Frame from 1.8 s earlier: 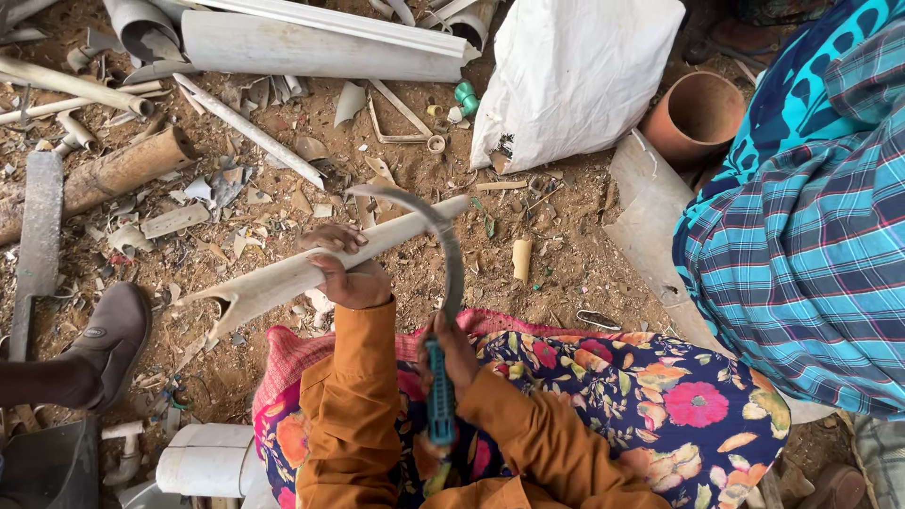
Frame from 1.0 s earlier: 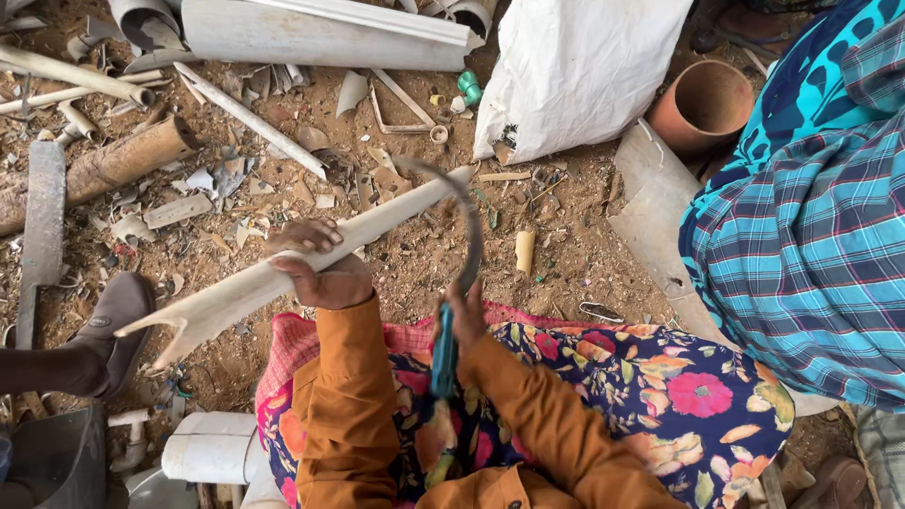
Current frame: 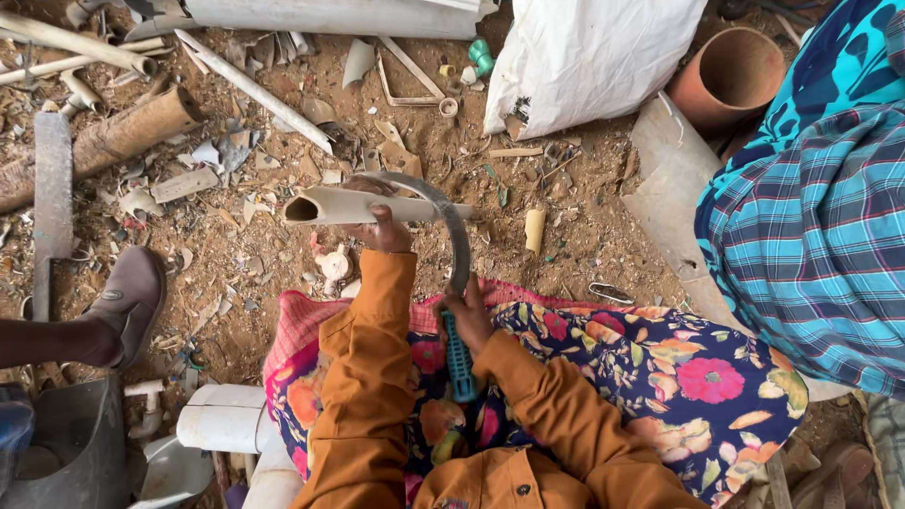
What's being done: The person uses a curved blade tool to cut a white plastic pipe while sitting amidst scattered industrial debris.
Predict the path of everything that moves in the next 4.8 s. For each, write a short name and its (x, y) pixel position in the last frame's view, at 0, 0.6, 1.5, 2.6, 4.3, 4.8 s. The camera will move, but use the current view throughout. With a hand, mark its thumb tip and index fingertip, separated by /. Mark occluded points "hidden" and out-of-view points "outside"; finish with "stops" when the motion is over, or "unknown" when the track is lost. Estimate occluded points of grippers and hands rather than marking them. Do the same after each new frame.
curved sickle with blue handle: (461, 271) (485, 275) (471, 281) (437, 281) hidden hidden
wide off-white pipe with jagged end: (375, 209) (352, 221) (353, 217) (337, 219) hidden hidden
left hand: (377, 217)/(346, 195) (287, 218)/(265, 191) (281, 229)/(286, 190) (257, 205)/(246, 206) (201, 26)/outside (139, 43)/outside
right hand: (449, 298)/(453, 292) (455, 282)/(462, 276) (451, 292)/(444, 304) (424, 295)/(427, 294) (501, 274)/(509, 267) (485, 264)/(492, 258)

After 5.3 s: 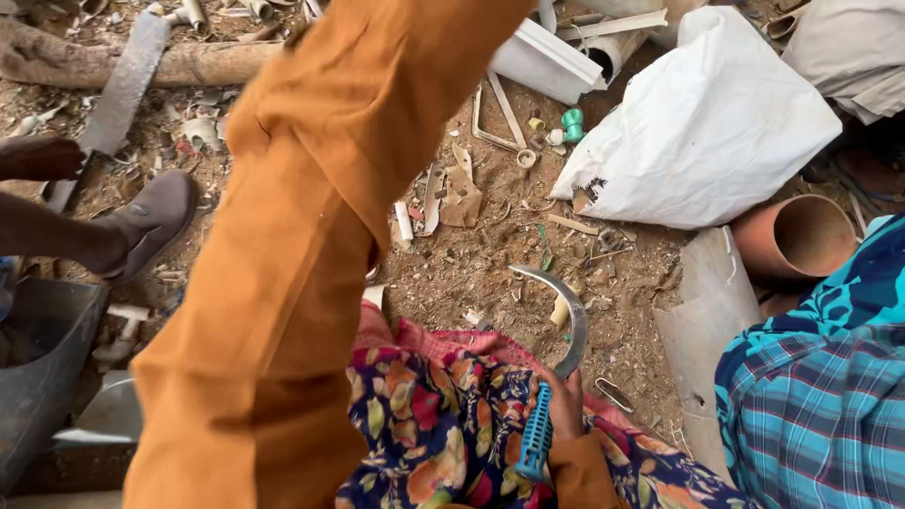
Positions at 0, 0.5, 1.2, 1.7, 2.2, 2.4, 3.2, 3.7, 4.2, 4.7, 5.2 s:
curved sickle with blue handle: (574, 353) (571, 385) (564, 378) (559, 379) (578, 376) (584, 367) (480, 323) (475, 313) (437, 294) (464, 312) (474, 315)
narrow white pipe with pointed ends: (428, 85) (428, 85) (402, 71) (406, 71) (535, 172) (606, 289) (596, 284) (567, 272) (559, 270) (555, 266) (549, 266)
left hand: (463, 45)/outside (436, 166)/(434, 142) (403, 175)/(396, 154) (394, 158)/(394, 150) (459, 125)/(474, 117) (462, 161)/(484, 160) (453, 181)/(447, 172) (438, 172)/(427, 169) (437, 171)/(421, 171) (431, 169)/(416, 170) (426, 174)/(415, 173)
right hand: (545, 371)/(551, 370) (543, 396)/(550, 389) (537, 394)/(547, 387) (534, 388)/(543, 383) (550, 381)/(558, 380) (554, 371)/(577, 362) (465, 329)/(473, 320) (461, 319)/(460, 316) (440, 315)/(440, 308) (455, 318)/(455, 315) (455, 323)/(455, 321)

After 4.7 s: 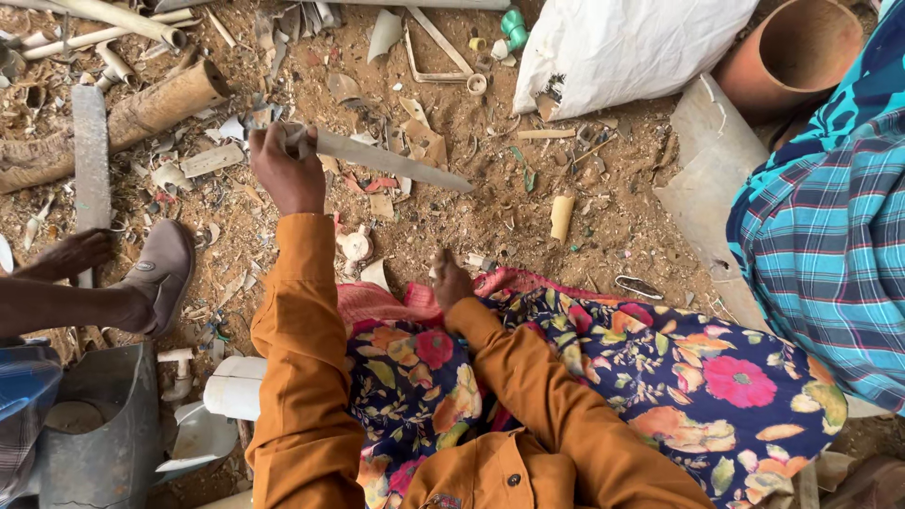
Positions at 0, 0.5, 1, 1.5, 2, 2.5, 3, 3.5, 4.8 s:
curved sickle with blue handle: (441, 243) (454, 242) (413, 246) (413, 253) (453, 260) (466, 244) (450, 248) (449, 235) (416, 237)
left hand: (311, 129)/(298, 137) (312, 136)/(301, 140) (313, 138)/(301, 146) (304, 135)/(292, 147) (309, 134)/(301, 133) (319, 133)/(312, 118) (329, 136)/(324, 136) (321, 138)/(315, 144) (327, 149)/(316, 158)
right hand: (434, 253)/(436, 250) (439, 257)/(441, 255) (413, 260)/(416, 259) (423, 266)/(422, 273) (442, 265)/(447, 261) (448, 252)/(450, 262) (436, 251)/(437, 257) (436, 245)/(427, 260) (415, 252)/(412, 257)

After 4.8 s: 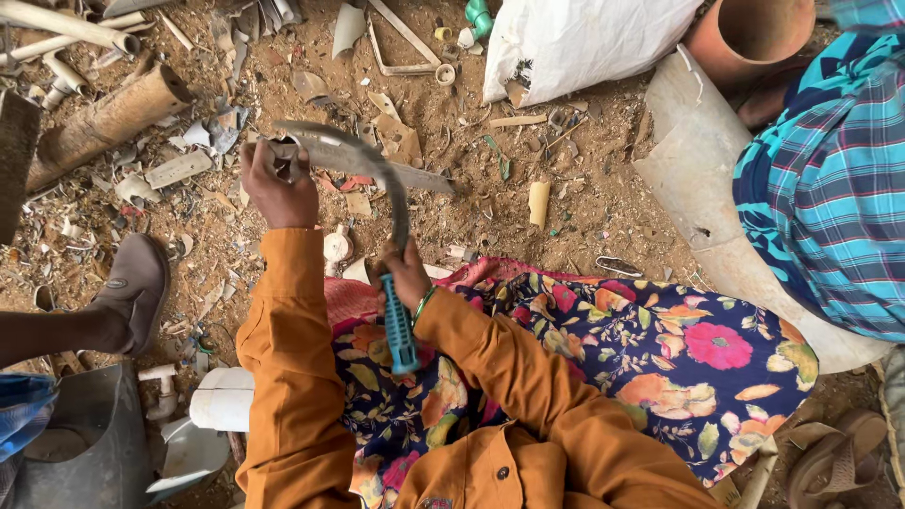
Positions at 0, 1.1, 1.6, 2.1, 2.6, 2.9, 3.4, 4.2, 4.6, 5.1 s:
curved sickle with blue handle: (399, 233) (469, 233) (470, 233) (459, 232) (431, 229) (463, 236) (470, 234) (444, 235) (442, 236) (461, 234)
left hand: (300, 151)/(289, 161) (303, 155)/(293, 158) (307, 155)/(295, 157) (319, 156)/(307, 148) (304, 158)/(289, 162) (284, 154)/(276, 169) (278, 157)/(273, 178) (283, 156)/(281, 175) (296, 157)/(286, 174) (296, 161)/(286, 168)
right hand: (400, 249)/(397, 254) (439, 241)/(439, 246) (442, 235)/(439, 243) (438, 237)/(433, 249) (418, 245)/(415, 250) (435, 247)/(436, 248) (434, 246)/(436, 247) (416, 247)/(413, 250) (425, 244)/(421, 251) (428, 241)/(427, 247)

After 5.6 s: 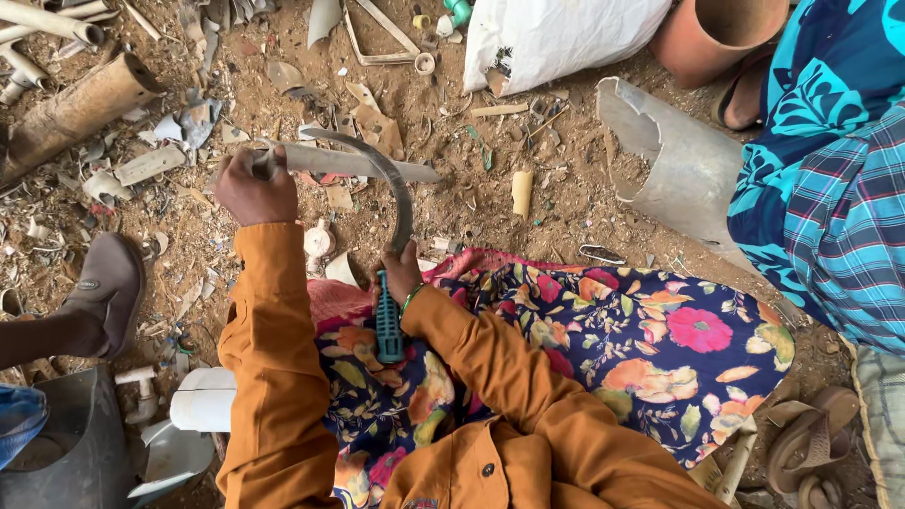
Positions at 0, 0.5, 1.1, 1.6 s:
curved sickle with blue handle: (400, 236) (450, 231) (397, 236) (444, 233)
right hand: (399, 240)/(397, 247) (415, 236)/(414, 241) (400, 244)/(397, 250) (403, 238)/(398, 252)

